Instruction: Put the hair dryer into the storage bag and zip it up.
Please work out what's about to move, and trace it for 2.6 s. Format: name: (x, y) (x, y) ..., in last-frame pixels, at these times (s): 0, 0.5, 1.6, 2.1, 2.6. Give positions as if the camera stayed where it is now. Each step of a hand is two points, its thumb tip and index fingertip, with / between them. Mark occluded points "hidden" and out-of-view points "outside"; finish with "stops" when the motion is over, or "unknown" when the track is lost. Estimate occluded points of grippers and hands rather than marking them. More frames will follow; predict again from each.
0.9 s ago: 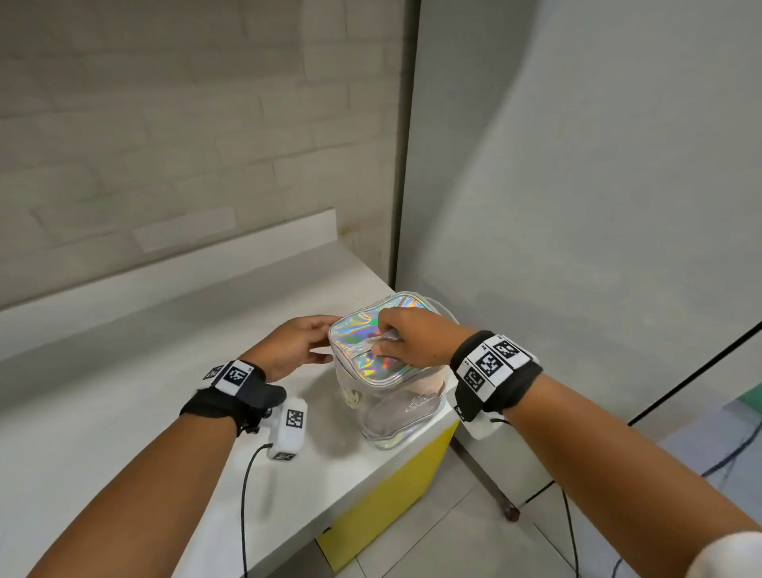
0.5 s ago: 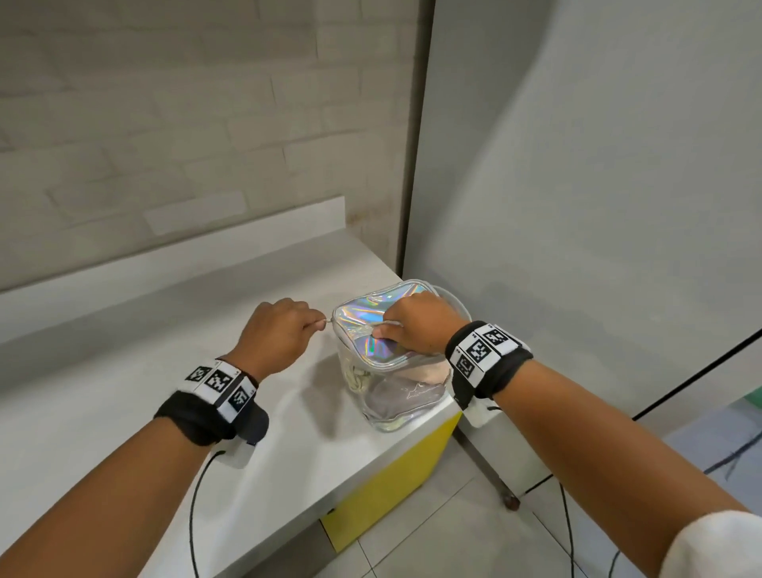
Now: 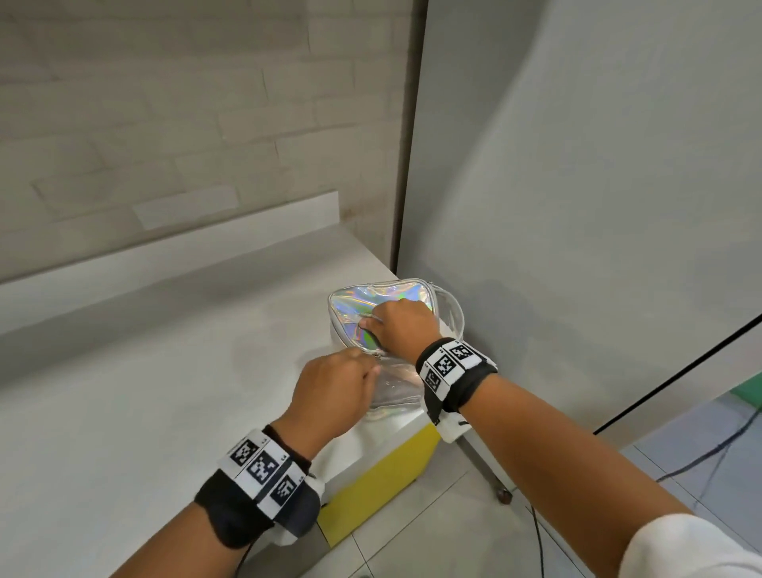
clear storage bag with holographic lid: (383, 346) (390, 354) (401, 369) (392, 365) (389, 367)
left hand: (374, 373)/(364, 386) (381, 317)/(376, 299) (403, 323)/(398, 304) (360, 308)/(366, 305) (389, 317)/(370, 298)
right hand: (361, 317)/(382, 327) (402, 276)/(393, 274) (464, 312)/(465, 328) (469, 352)/(460, 362) (435, 370)/(446, 386)

